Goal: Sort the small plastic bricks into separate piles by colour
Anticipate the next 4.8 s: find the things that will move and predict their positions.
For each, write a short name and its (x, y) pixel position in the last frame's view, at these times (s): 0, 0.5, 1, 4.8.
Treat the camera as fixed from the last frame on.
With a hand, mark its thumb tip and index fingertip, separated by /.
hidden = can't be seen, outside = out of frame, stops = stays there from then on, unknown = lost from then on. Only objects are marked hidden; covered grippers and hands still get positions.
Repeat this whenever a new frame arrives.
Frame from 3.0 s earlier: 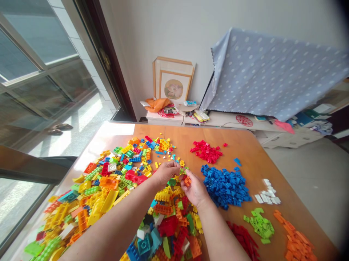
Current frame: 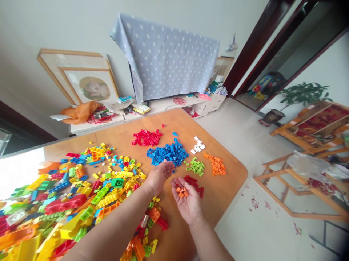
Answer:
handful of small orange bricks: (182, 192) (175, 189) (179, 191) hidden
left hand: (166, 160)/(173, 163) (167, 171)/(173, 176) (167, 171)/(176, 176) (113, 178)/(117, 179)
right hand: (186, 182)/(181, 179) (174, 183)/(172, 172) (176, 184)/(175, 171) (211, 168)/(207, 165)

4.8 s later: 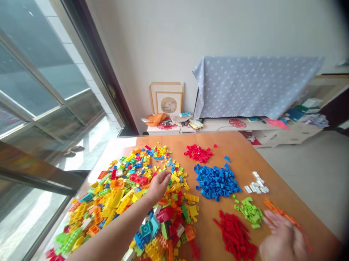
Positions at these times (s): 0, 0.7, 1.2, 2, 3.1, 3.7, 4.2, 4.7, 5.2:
left hand: (172, 175)/(172, 177) (130, 186)/(131, 183) (132, 193)/(135, 191) (132, 187)/(134, 189) (131, 189)/(133, 191) (131, 189)/(133, 191) (130, 180)/(133, 181) (134, 179)/(135, 180) (132, 179)/(134, 178)
right hand: (284, 224)/(275, 216) (160, 175)/(161, 178) (130, 182)/(126, 177) (152, 176)/(152, 178) (137, 183)/(136, 177) (139, 182)/(138, 180) (139, 181)/(141, 179) (156, 166)/(156, 164) (155, 167)/(158, 167)

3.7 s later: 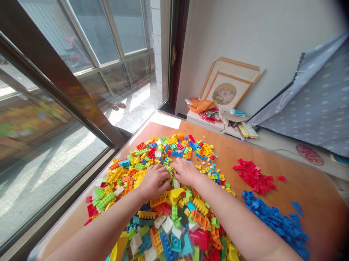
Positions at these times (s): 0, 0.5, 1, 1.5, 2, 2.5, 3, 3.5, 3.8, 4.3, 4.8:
handful of small yellow bricks: hidden hidden (204, 169) (209, 167) (214, 165) (219, 163) (216, 168) (212, 166) (212, 165) (215, 174) (217, 174)
left hand: (169, 181)/(170, 183) (172, 170)/(173, 172) (173, 168)/(173, 169) (170, 166)/(172, 166) (171, 165)/(172, 164) (174, 163)/(174, 163) (187, 163)/(188, 164) (185, 162)/(187, 161) (187, 162)/(188, 162) (197, 160)/(196, 161) (198, 163)/(197, 162)
right hand: (176, 173)/(175, 170) (176, 172)/(177, 169) (210, 171)/(207, 166) (197, 165)/(200, 165) (188, 168)/(189, 167) (223, 162)/(216, 164) (210, 169)/(210, 170) (212, 169)/(210, 168) (212, 167)/(210, 169) (215, 178)/(212, 175) (210, 169)/(209, 171)

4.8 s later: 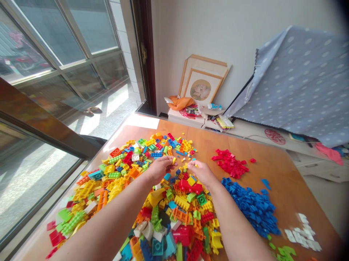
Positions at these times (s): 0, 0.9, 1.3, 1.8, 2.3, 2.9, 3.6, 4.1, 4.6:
handful of small yellow bricks: (196, 168) (199, 167) (207, 161) hidden hidden hidden (185, 157) (190, 161) (196, 165)
left hand: (175, 161)/(175, 160) (191, 158)/(193, 158) (191, 153)/(194, 150) (184, 177)/(182, 176) (176, 169)/(180, 167) (169, 166)/(172, 166) (173, 157)/(173, 158) (184, 163)/(186, 164) (169, 159)/(168, 152)
right hand: (188, 165)/(188, 167) (198, 160)/(196, 163) (206, 151)/(203, 155) (196, 156)/(195, 155) (187, 154)/(186, 154) (177, 152)/(178, 152) (182, 155)/(184, 158) (185, 157)/(183, 159) (196, 158)/(193, 158)

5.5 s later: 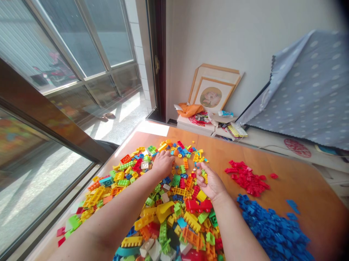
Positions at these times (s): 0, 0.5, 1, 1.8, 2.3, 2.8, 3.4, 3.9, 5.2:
handful of small yellow bricks: (204, 175) (209, 198) (202, 223) outside outside outside outside outside outside
left hand: (173, 164)/(175, 165) (193, 189)/(194, 184) unknown
right hand: (203, 164)/(199, 165) (214, 184)/(208, 183) (199, 259)/(197, 228) outside outside outside outside outside outside

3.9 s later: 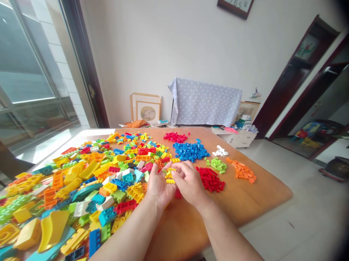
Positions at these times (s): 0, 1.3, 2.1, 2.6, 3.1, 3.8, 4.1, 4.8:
handful of small yellow bricks: (170, 176) (170, 174) (172, 177) (172, 180) (173, 178) (174, 178) (175, 179) (177, 182)
small orange brick: hidden hidden hidden hidden (175, 171) (177, 170) (178, 171) (181, 174)
left hand: (159, 164)/(172, 162) (168, 167)/(171, 163) (168, 166)/(173, 164) (169, 166)/(174, 165) (164, 165)/(174, 164) (163, 164)/(176, 163) (163, 165)/(176, 163) (168, 166)/(183, 167)
right hand: (174, 173)/(170, 168) (219, 158)/(220, 158) (179, 172)/(175, 170) (174, 173)/(173, 173) (218, 158)/(218, 158) (184, 174)/(179, 170) (181, 173)/(180, 172) (185, 180)/(174, 176)

